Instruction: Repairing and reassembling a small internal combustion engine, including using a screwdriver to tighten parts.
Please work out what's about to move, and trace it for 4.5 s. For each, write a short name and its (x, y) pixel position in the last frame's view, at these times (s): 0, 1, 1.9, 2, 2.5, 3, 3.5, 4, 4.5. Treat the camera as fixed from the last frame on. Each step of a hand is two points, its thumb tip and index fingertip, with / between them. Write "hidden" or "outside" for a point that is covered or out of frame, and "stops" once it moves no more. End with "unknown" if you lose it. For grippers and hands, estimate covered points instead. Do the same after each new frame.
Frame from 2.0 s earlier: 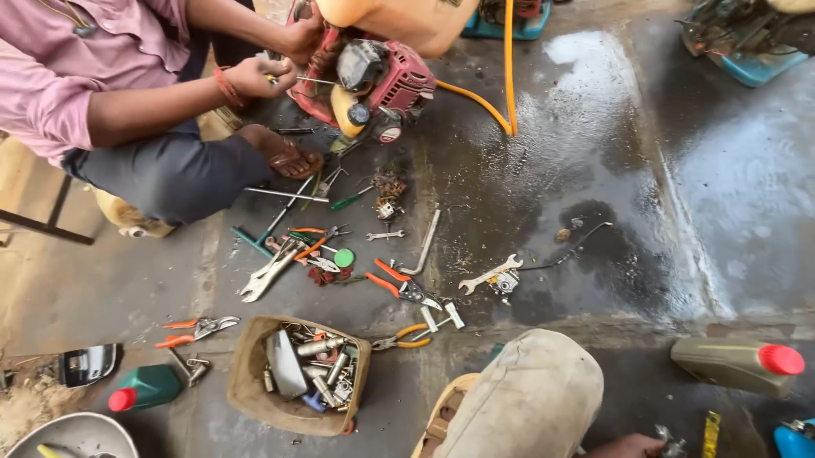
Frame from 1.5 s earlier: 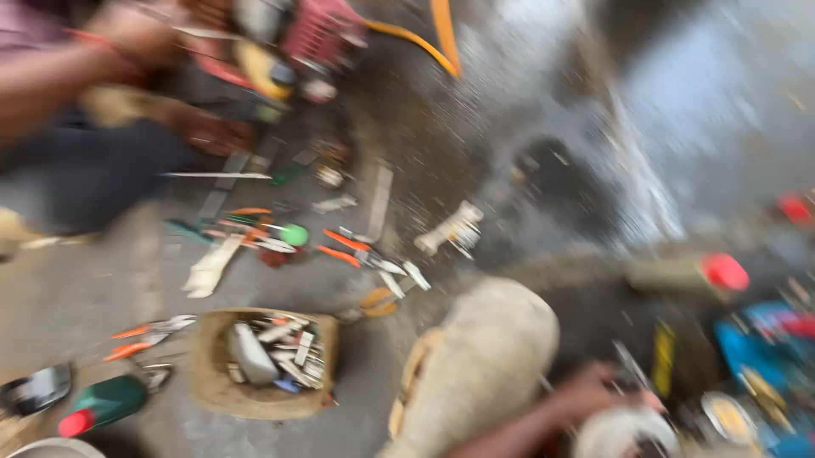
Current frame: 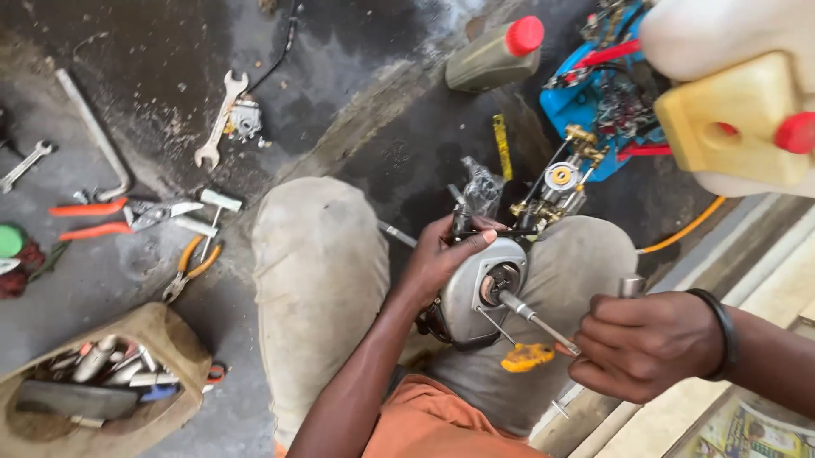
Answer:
small silver and red engine: (480, 290) (484, 273) (488, 284) (493, 281) (494, 282) (502, 277) (502, 267) (504, 263) (471, 272)
steel T-handle socket wrench: (560, 338) (572, 322) (563, 346) (565, 346) (570, 341) (578, 339) (556, 336) (566, 328) (579, 348)
yellow T-handle key: (525, 356) (520, 357) (502, 360) (507, 355) (510, 358) (526, 359) (530, 347) (532, 345) (480, 322)
left hand: (488, 235)/(488, 234) (482, 240)/(482, 230) (495, 234)/(484, 238) (500, 230)/(491, 236) (497, 232)/(490, 235) (501, 231)/(489, 237) (501, 225)/(491, 231) (503, 220)/(495, 225) (479, 211)/(471, 219)
right hand: (586, 355)/(605, 353) (587, 335)/(616, 343) (566, 379)/(577, 369) (569, 388)/(573, 370) (583, 380)/(585, 369) (599, 355)/(616, 380) (581, 354)/(598, 374) (584, 349)/(594, 362) (559, 357)/(590, 367)

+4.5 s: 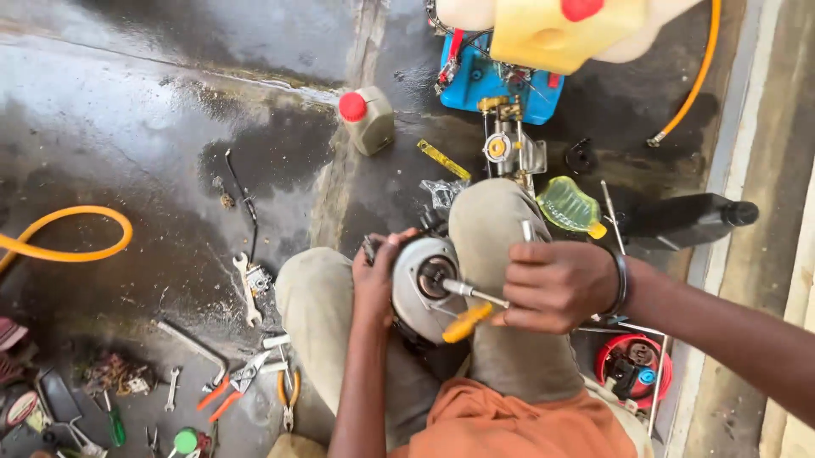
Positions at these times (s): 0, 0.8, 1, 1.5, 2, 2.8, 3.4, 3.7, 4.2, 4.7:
small silver and red engine: (428, 285) (406, 276) (404, 271) (425, 275) (438, 274) (441, 263) (429, 260) (438, 265) (452, 248) (452, 248)
steel T-handle socket wrench: (494, 299) (661, 297) (646, 284) (632, 314) stops
yellow T-handle key: (466, 321) (400, 311) (388, 309) (398, 327) (411, 318) (452, 318) (421, 327) (402, 323) (436, 310) (436, 310)
multicoloured rag: (599, 270) (599, 270) (599, 270) (599, 270) (599, 270) (599, 270) (599, 270) (599, 270) (594, 264) (717, 255)
left hand: (394, 236)/(395, 246) (348, 227)/(369, 228) (343, 222)/(362, 224) (367, 229)/(391, 233) (385, 218)/(402, 232) (395, 211)/(385, 223) (378, 209)/(363, 221) (378, 207)/(355, 205) (411, 257)/(411, 230) (675, 282)/(657, 262)
right hand: (497, 315)/(534, 305) (644, 304)/(653, 317) (638, 294)/(643, 299) (549, 320)/(553, 318) (623, 327)/(624, 320) (509, 333)/(501, 307) outside (632, 297)/(637, 284) (592, 285)/(597, 282) (676, 308)/(679, 297)

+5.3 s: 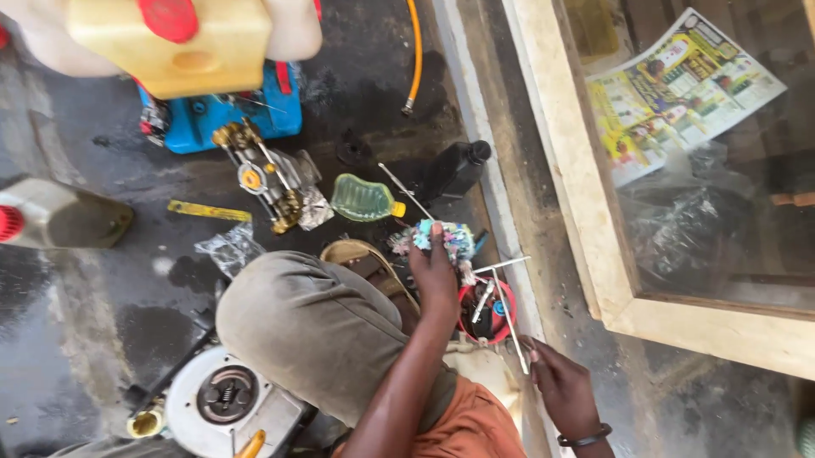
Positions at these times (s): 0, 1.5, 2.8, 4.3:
small silver and red engine: (232, 401) (293, 378) (296, 378) (299, 383)
multicoloured rag: (446, 239) (450, 266) stops
thin screwdriver: hidden (350, 384) (339, 377) (294, 386)
left hand: (440, 231)/(449, 235) (203, 341)/(212, 354) stops
right hand: (530, 356)/(524, 336) (384, 416)/(364, 384) (392, 392)/(349, 370) (355, 389)/(296, 381)

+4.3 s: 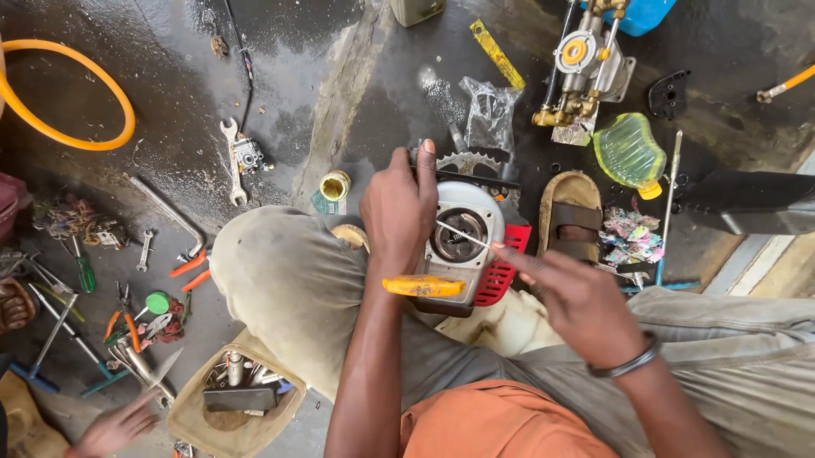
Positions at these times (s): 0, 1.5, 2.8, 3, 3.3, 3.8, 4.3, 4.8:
thin screwdriver: (484, 244) (480, 260) (481, 255) (474, 261) (477, 259) (484, 256) (489, 240) (500, 264)
left hand: (427, 145)/(412, 173) (433, 145)/(418, 170) (431, 141)/(419, 167) (431, 141)/(418, 169) (447, 153)/(417, 165) (464, 198)/(405, 147) (441, 180)/(402, 146) (425, 172)/(413, 151)
right hand: (538, 281)/(500, 241) (516, 309)/(489, 264) (510, 295)/(492, 262) (488, 304)/(484, 270) (492, 298)/(488, 265) (514, 290)/(497, 255) (539, 271)/(502, 237) (528, 305)/(517, 272)

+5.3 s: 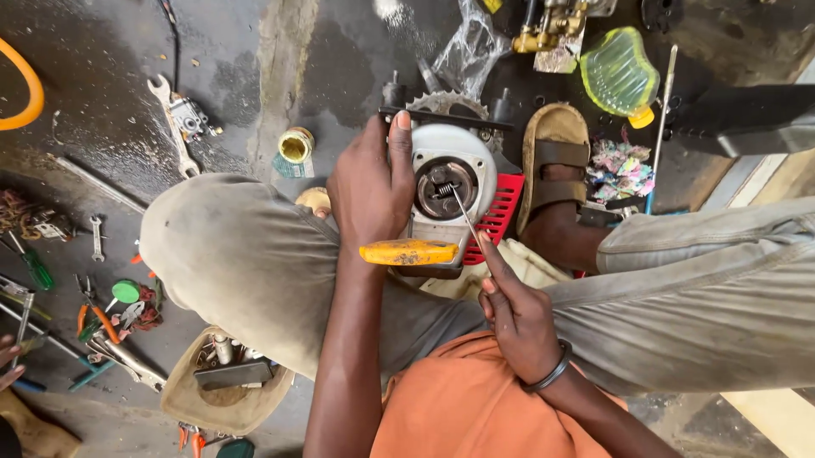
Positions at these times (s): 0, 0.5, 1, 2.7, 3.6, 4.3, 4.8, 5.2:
small silver and red engine: (453, 193) (454, 192) (448, 189) (457, 162) (448, 147) (463, 102) (470, 121) (471, 130)
thin screwdriver: (472, 229) (494, 200) (479, 226) hidden hidden hidden hidden hidden
brass and silver pump assembly: (556, 20) (556, 20) (556, 20) (556, 20) outside outside outside (443, 56)
left hand: (402, 118)/(391, 140) (405, 116)/(397, 139) (394, 110)/(391, 135) (401, 79)/(396, 100) (379, 79)/(381, 93) (371, 26)/(382, 66) (328, 41)/(364, 42) (324, 60)/(367, 53)
right hand: (490, 286)/(485, 238) (538, 257)/(516, 216) (504, 280)/(495, 234) unknown

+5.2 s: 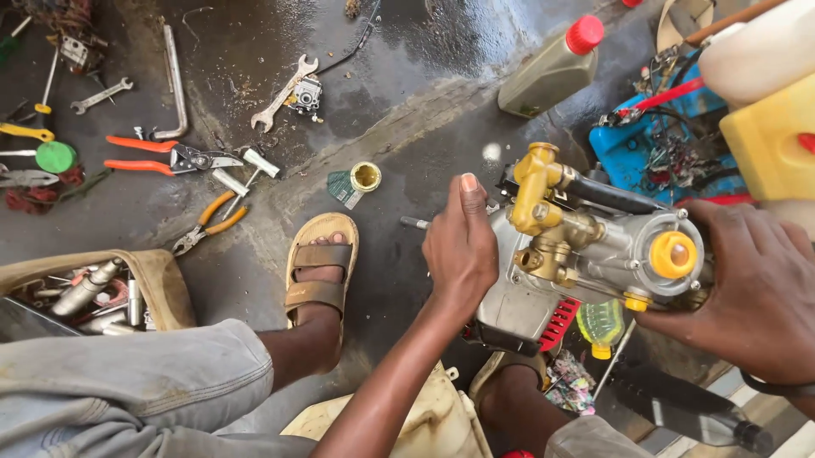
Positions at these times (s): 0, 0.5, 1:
small silver and red engine: (520, 286) (597, 301) (504, 269)
brass and silver pump assembly: (609, 235) (733, 228) (650, 247)
left hand: (468, 181)/(481, 194) (564, 315)/(638, 168) (601, 271)/(633, 171)
right hand: (643, 310)/(686, 206) (674, 369)/(653, 251) (588, 283)/(526, 279)

